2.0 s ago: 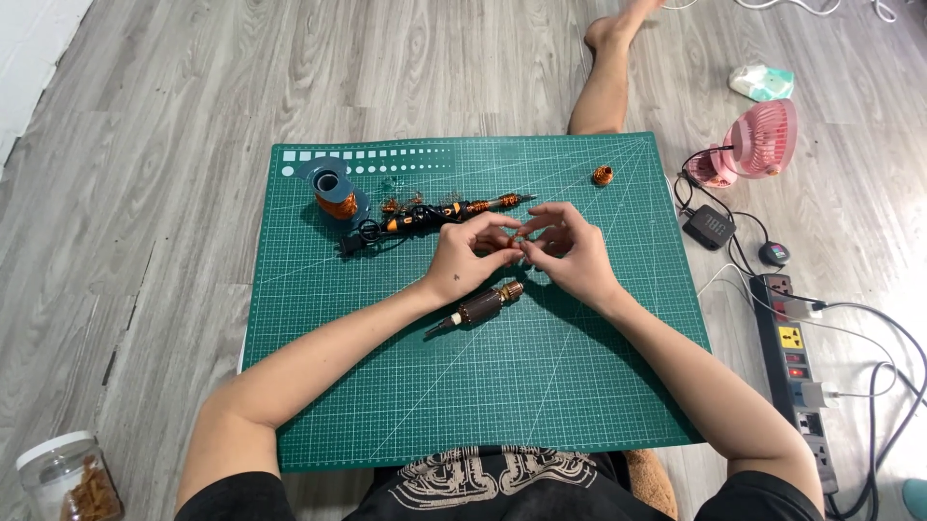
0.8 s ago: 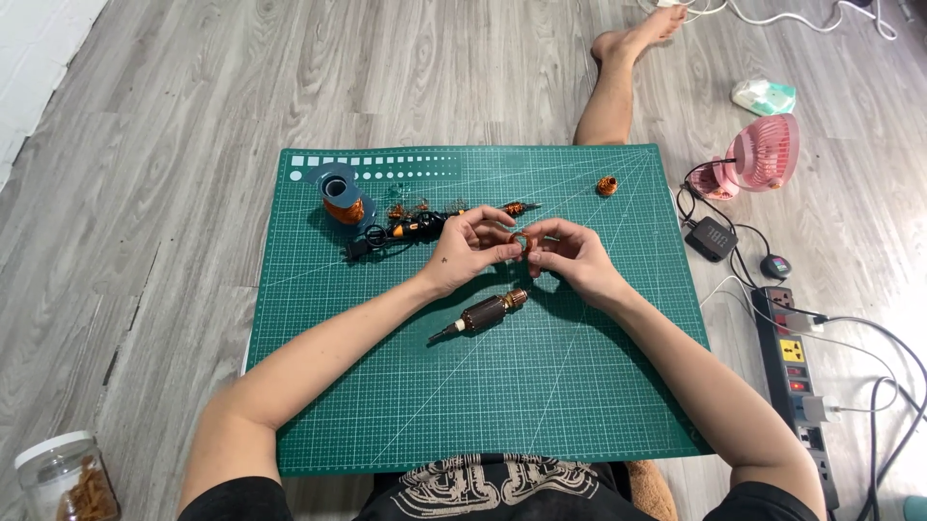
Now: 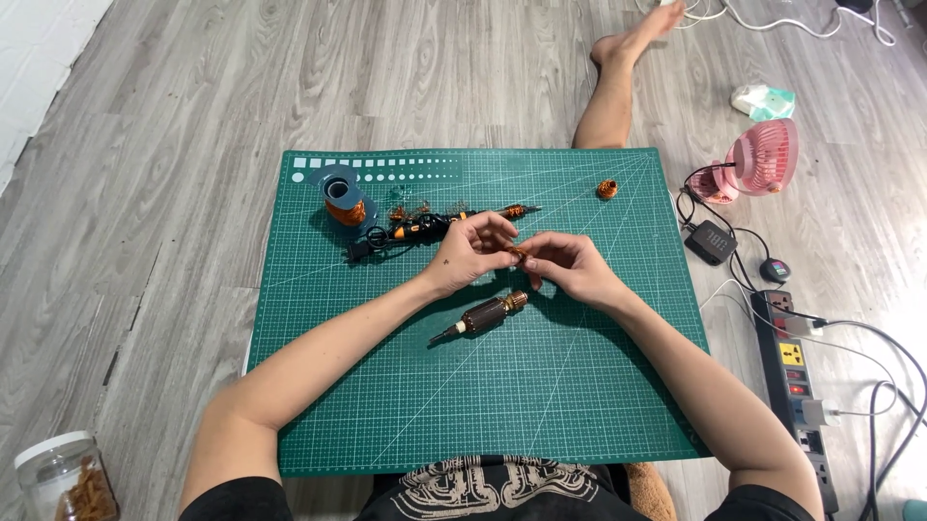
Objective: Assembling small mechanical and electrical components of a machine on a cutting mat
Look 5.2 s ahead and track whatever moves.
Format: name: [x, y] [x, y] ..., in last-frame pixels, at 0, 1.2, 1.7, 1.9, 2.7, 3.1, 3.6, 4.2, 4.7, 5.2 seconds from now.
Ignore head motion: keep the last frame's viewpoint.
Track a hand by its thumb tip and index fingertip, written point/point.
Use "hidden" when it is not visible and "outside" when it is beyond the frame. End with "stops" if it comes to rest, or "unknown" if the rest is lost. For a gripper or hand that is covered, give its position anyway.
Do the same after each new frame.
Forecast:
right hand: [529, 265]/[517, 254] [524, 258]/[523, 252] [524, 255]/[526, 251] [523, 254]/[528, 252] [531, 247]/[536, 248] [530, 250]/[533, 247] [526, 250]/[530, 248] [533, 252]/[523, 249] [545, 249]/[525, 247] [536, 248]/[532, 240]

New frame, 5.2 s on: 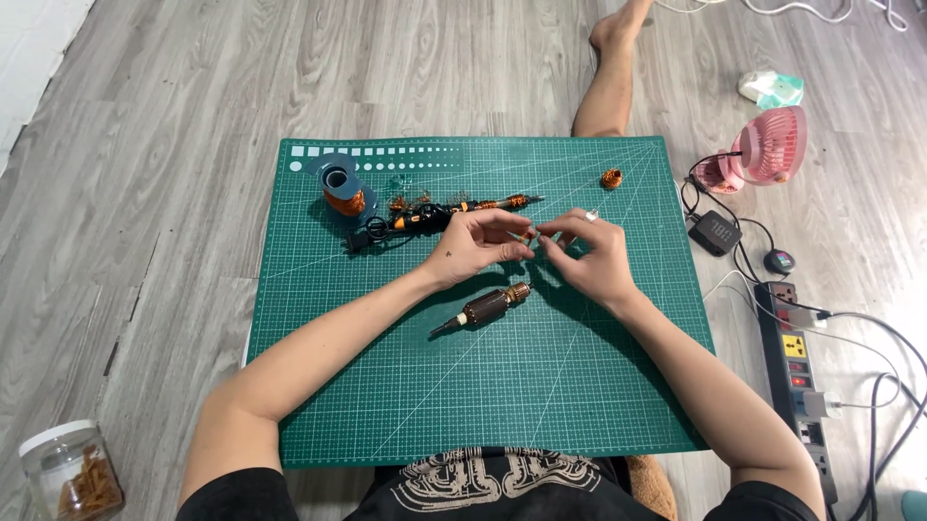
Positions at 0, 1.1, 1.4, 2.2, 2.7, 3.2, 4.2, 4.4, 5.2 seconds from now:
ring-shaped copper wire coil: [529, 239] [523, 258] [525, 255] [527, 277] [526, 275] [528, 268] [525, 244] [527, 242] [533, 237]
left hand: [527, 250]/[531, 220] [529, 279]/[535, 229] [526, 272]/[532, 222] [522, 298]/[542, 247] [522, 298]/[538, 251] [523, 290]/[533, 247] [524, 258]/[522, 240] [524, 257]/[522, 243] [525, 246]/[525, 238]
right hand: [541, 238]/[537, 231] [527, 257]/[522, 248] [529, 253]/[521, 247] [541, 271]/[531, 270] [538, 267]/[534, 269] [538, 261]/[539, 266] [534, 245]/[534, 241] [535, 241]/[535, 237] [543, 240]/[542, 234]

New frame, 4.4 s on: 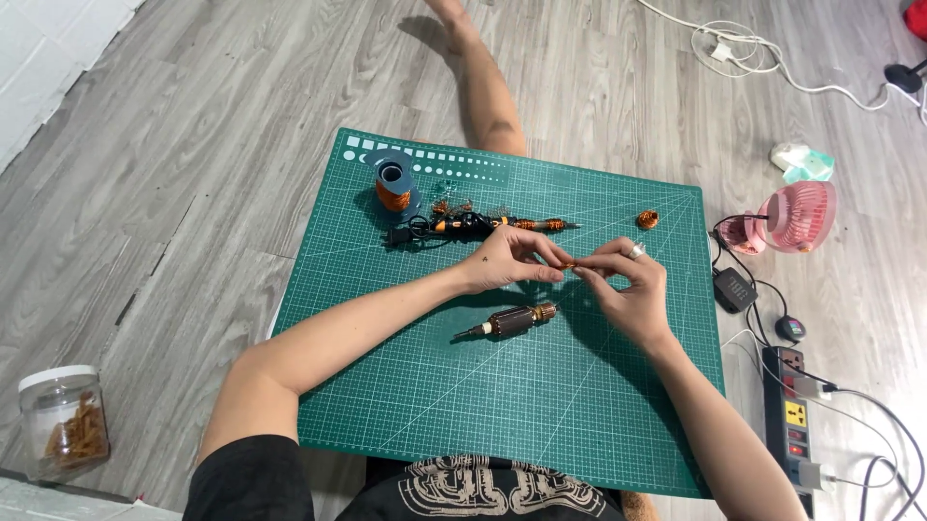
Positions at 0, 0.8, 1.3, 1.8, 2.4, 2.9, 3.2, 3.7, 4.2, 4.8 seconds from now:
ring-shaped copper wire coil: [568, 265] [579, 262] [572, 266] [580, 267] [597, 247] [596, 255] [577, 263] [578, 262] [516, 187] [512, 194]
black and orange soldering iron: [478, 224] [478, 224] [478, 224] [478, 224] [478, 224] [478, 224] [478, 224] [478, 224] [478, 224] [508, 227]
left hand: [563, 279]/[562, 265] [564, 269]/[565, 261] [564, 260]/[566, 255] [566, 276]/[568, 270] [560, 272]/[565, 259] [561, 272]/[566, 264] [563, 258]/[567, 259] [570, 270]/[572, 265] [510, 196]/[505, 195] [520, 205]/[519, 200]
right hand: [577, 266]/[578, 261] [584, 265]/[586, 260] [576, 272]/[581, 269] [584, 264]/[588, 263] [602, 253]/[608, 250] [588, 263]/[595, 252] [574, 273]/[580, 243] [576, 271]/[583, 240] stops

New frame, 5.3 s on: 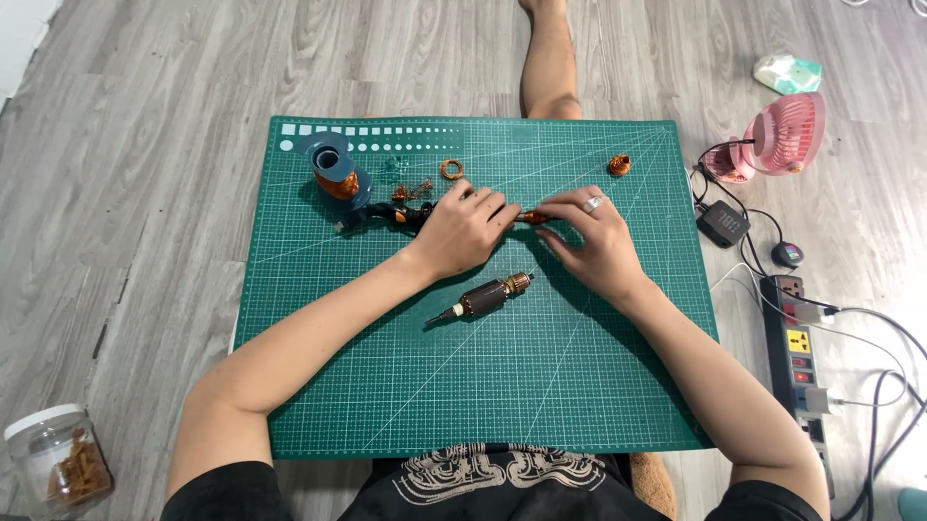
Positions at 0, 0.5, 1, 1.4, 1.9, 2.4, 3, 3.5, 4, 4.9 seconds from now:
left hand: [518, 216]/[513, 207] [517, 221]/[513, 211] [523, 224]/[513, 220] [521, 222]/[510, 223] [522, 226]/[515, 230] [527, 225]/[519, 227] [511, 206]/[517, 198] [518, 210]/[520, 202] [518, 217]/[528, 209] [522, 219]/[527, 206]
right hand: [539, 227]/[538, 209] [541, 225]/[538, 220] [547, 217]/[546, 218] [539, 236]/[539, 223] [539, 235]/[544, 236] [564, 213]/[560, 215] [548, 252]/[537, 257] [595, 204]/[590, 212] [571, 210]/[541, 208] [556, 223]/[554, 222]

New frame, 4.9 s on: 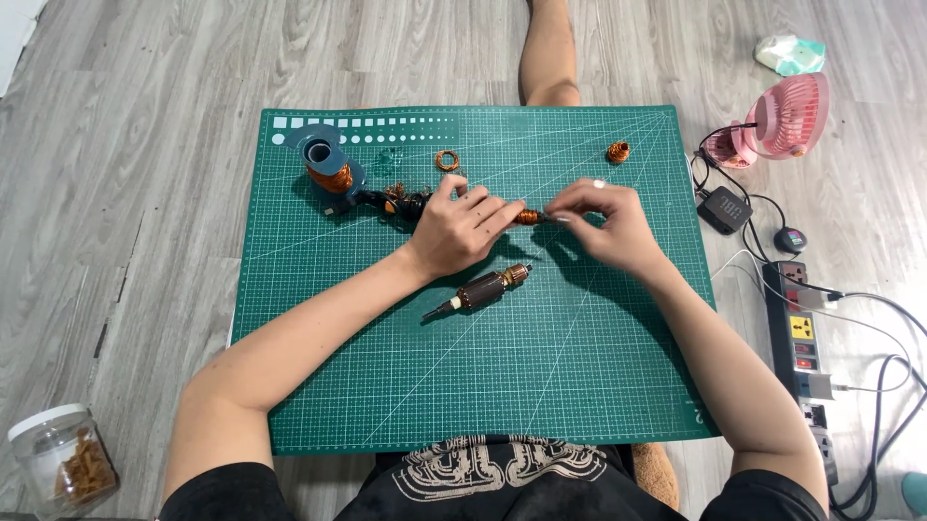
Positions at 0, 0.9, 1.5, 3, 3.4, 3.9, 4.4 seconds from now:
black and orange soldering iron: [437, 210] [436, 211] [432, 219] [426, 231] stops
motor armature: [482, 292] [482, 292] [482, 292] [522, 306] [493, 231] stops
thin copper wire strand: hidden [573, 191] [601, 157] [582, 170] [554, 209] [525, 224] [532, 224]
left hand: [517, 212]/[522, 198] [512, 208]/[517, 197] [492, 233]/[492, 222] [532, 316]/[528, 288] [498, 216]/[521, 209] [517, 239]/[525, 218] [509, 230]/[523, 229]
right hand: [553, 215]/[550, 214] [592, 175]/[586, 173] [618, 166]/[611, 160] [596, 172]/[588, 164] [555, 210]/[558, 198] [530, 228]/[531, 219] [542, 219]/[539, 209]

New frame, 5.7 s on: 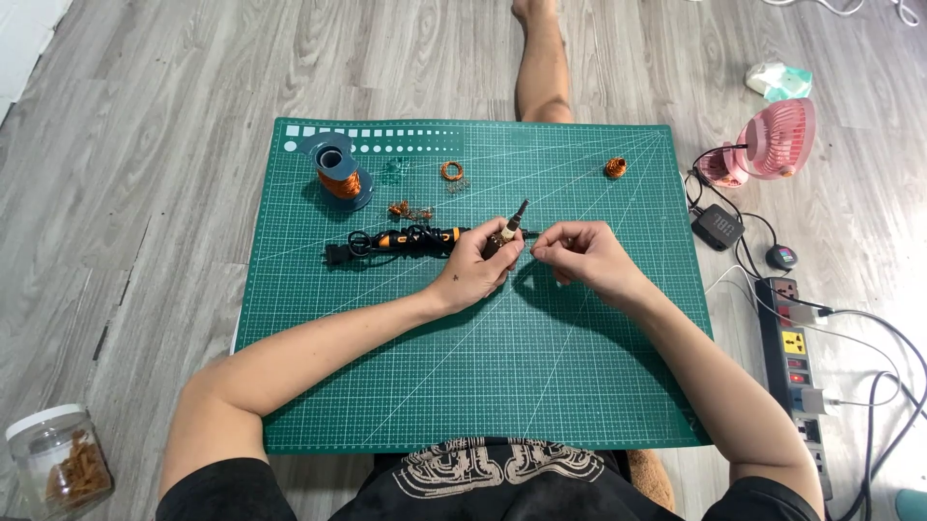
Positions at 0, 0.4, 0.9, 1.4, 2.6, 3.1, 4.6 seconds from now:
right hand: [538, 254]/[535, 254] [545, 250]/[543, 248] [545, 237]/[542, 238] [531, 246]/[528, 247] [542, 241]/[536, 240] [547, 237]/[541, 234] [532, 250]/[531, 246]

